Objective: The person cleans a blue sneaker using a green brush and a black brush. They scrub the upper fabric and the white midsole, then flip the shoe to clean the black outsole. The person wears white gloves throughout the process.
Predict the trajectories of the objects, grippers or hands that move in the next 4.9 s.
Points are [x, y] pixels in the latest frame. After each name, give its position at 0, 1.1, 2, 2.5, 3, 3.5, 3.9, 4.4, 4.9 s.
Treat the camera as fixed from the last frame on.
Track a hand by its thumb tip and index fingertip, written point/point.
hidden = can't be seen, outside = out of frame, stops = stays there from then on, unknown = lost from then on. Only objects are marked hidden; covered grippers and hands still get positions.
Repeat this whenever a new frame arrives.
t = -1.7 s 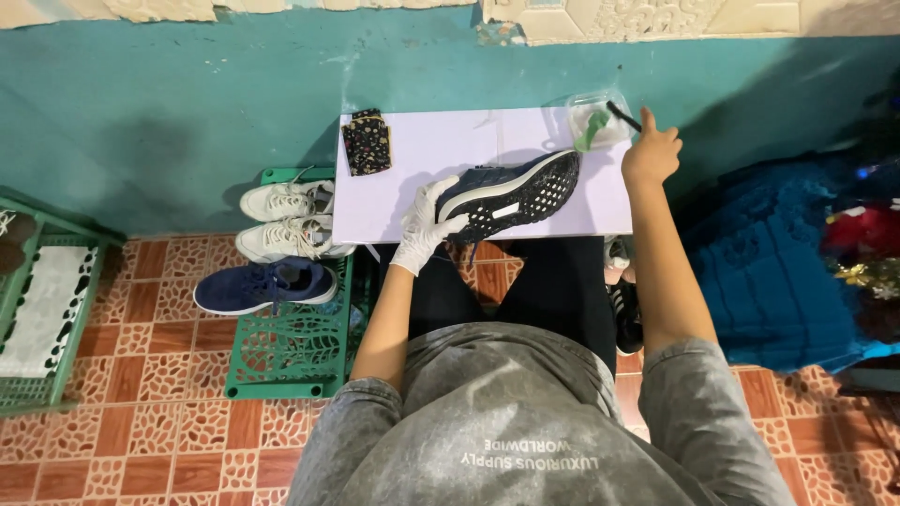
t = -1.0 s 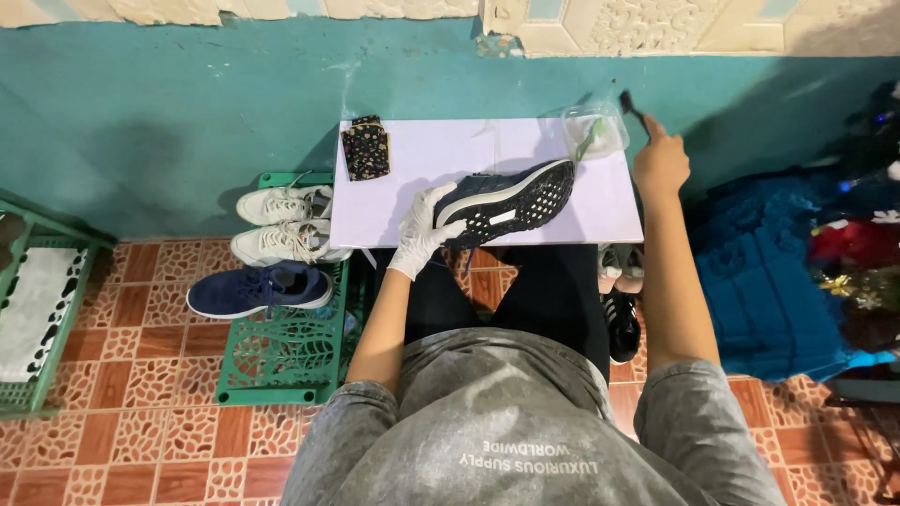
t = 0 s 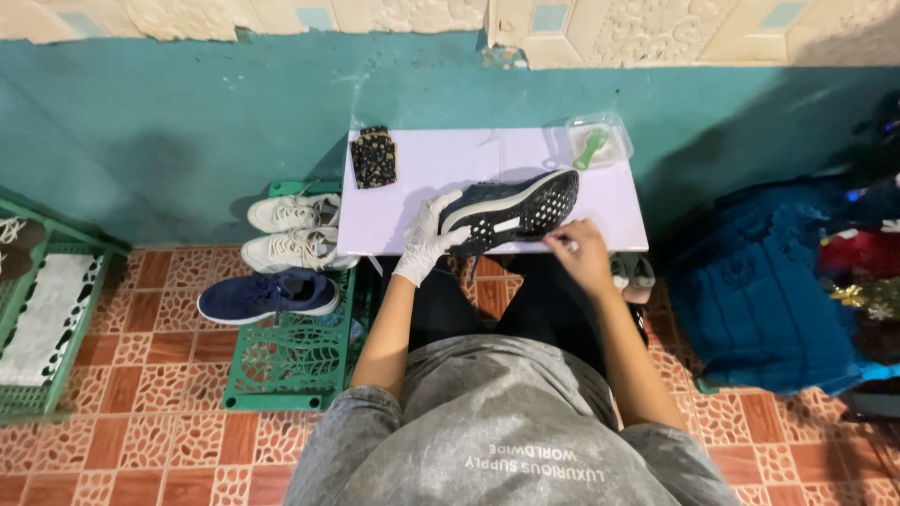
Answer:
thin black brush: [541, 239] [528, 228] [521, 233] [526, 235] [511, 236] [497, 238] [489, 241] stops
left hand: [474, 233]/[459, 192] [468, 228]/[458, 186] [466, 232]/[460, 192] [468, 236]/[460, 195] [470, 231]/[459, 191] [464, 221]/[455, 186] [462, 215]/[458, 189] [458, 213]/[454, 192] [455, 201]/[454, 188]
right hand: [546, 238]/[552, 235] [544, 236]/[550, 234] [532, 242]/[540, 244] [538, 241]/[549, 241] [558, 238]/[546, 256] [513, 253]/[503, 265] [505, 257]/[497, 261] [503, 250]/[504, 250] [498, 260]/[501, 260]

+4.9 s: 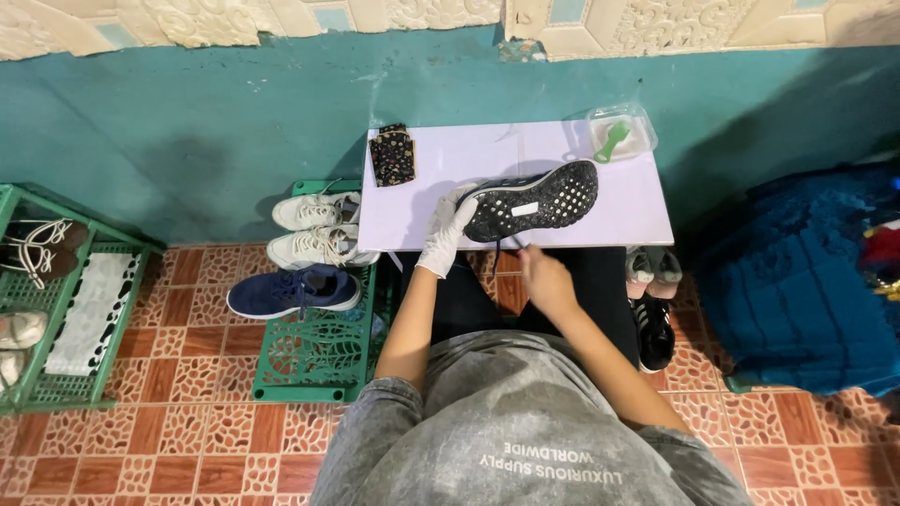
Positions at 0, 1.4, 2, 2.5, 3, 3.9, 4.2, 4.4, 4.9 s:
thin black brush: [516, 240] [509, 243] [524, 233] [586, 176] [637, 129] [618, 136] stops
green brush: [612, 141] [612, 141] [612, 141] [612, 141] [612, 141] [647, 96] [660, 80] [649, 124] [653, 109]
left hand: [481, 195]/[480, 181] [490, 201]/[474, 192] stops
right hand: [524, 254]/[528, 254] [529, 267]/[524, 283] [535, 261]/[529, 270] [558, 242]/[551, 243] [642, 143]/[639, 148] [634, 110]/[650, 112] [671, 107]/[667, 113] [653, 147]/[645, 150] [654, 137]/[646, 138]

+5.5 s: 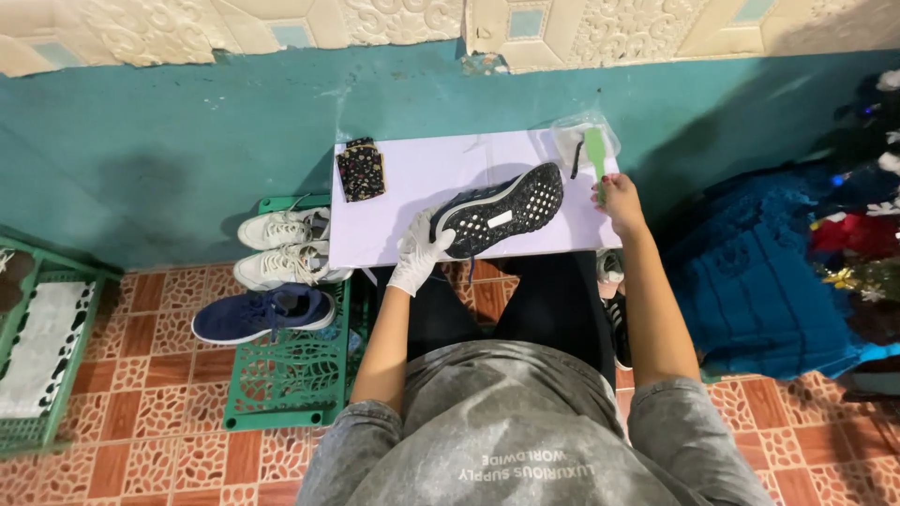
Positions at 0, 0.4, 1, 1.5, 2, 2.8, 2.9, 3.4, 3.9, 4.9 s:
green brush: [596, 156] [482, 250] [481, 244] [499, 229] [476, 241] [479, 216] [464, 232] [471, 230] [474, 247] [538, 218]
left hand: [462, 230]/[443, 214] [463, 229]/[447, 214] [460, 225]/[445, 212] [460, 228]/[444, 214] [461, 230]/[443, 217] [443, 220]/[445, 218] [444, 218]/[445, 217] [463, 235]/[446, 215] [459, 224]/[447, 214] [463, 222]/[446, 215]
right hand: [607, 173]/[602, 178] [501, 265]/[496, 275] [501, 259]/[499, 272] [513, 247]/[511, 262] [497, 253]/[497, 268] [489, 239]/[497, 255] [484, 245]/[493, 259] [495, 241]/[500, 252] [494, 264]/[500, 262] [540, 241]/[542, 246]

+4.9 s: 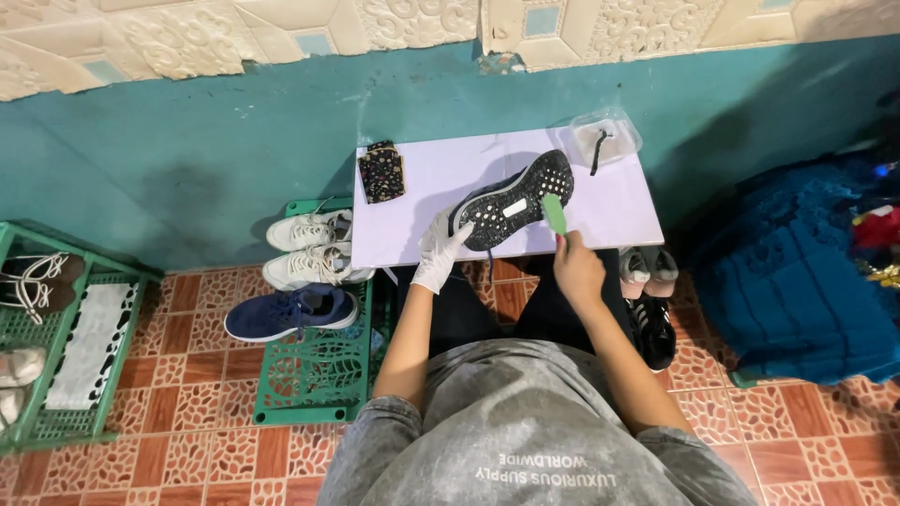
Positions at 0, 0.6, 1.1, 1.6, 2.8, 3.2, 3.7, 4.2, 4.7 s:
dark blue sneaker with black sole: [512, 201] [507, 201] [501, 203] [513, 215] [515, 209] [517, 213] [513, 215] [515, 220] [516, 222]
green brush: [555, 216] [523, 228] [497, 234] [619, 159] [634, 123] [624, 132] [528, 226] [542, 214] [552, 202]
left hand: [479, 221]/[463, 214] [473, 221]/[458, 213] [468, 225]/[452, 215] [465, 226]/[452, 191] [489, 233]/[490, 196] [487, 243]/[490, 203] [491, 247]/[490, 207] [492, 250]/[494, 212] [492, 250]/[496, 212]
right hand: [557, 240]/[560, 245] [529, 254]/[529, 258] [510, 256]/[514, 258] [625, 183]/[626, 180] [634, 164]/[637, 130] [631, 166]/[637, 134] [548, 251]/[540, 226] [558, 237]/[550, 220] [561, 225]/[559, 211]

